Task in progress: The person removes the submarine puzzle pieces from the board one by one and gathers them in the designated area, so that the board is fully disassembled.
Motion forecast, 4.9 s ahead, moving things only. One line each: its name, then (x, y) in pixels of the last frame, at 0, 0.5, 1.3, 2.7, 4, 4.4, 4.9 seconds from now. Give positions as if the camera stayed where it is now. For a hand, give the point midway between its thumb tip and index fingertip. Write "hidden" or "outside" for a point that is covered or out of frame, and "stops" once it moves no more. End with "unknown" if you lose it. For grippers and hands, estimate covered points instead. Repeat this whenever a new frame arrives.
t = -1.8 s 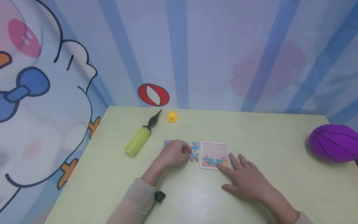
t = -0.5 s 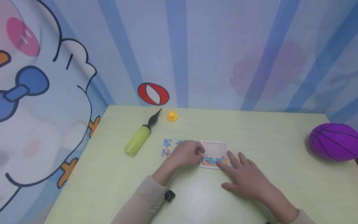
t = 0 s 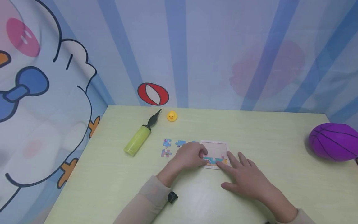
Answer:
blue and orange corner puzzle piece: (208, 161) (207, 161) (206, 161) (164, 167) hidden (162, 166) (162, 166)
left hand: (204, 155) (204, 155) (202, 152) (164, 158) (190, 150) (205, 152) (209, 157)

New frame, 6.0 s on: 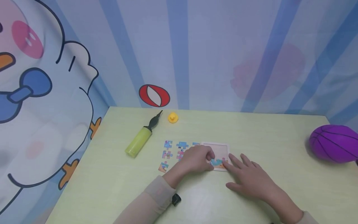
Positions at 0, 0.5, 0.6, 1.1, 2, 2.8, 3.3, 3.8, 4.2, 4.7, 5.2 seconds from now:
teal and orange edge puzzle piece: (216, 164) (216, 163) (216, 163) (206, 163) (180, 167) stops
left hand: (210, 159) (210, 157) (210, 157) (201, 156) (177, 161) (182, 156) (197, 154) (213, 154) (219, 156) stops

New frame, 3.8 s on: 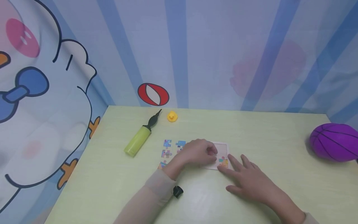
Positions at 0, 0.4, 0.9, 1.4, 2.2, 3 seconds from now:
left hand: (212, 153) (218, 155) (219, 155) (219, 155) (215, 150) unknown

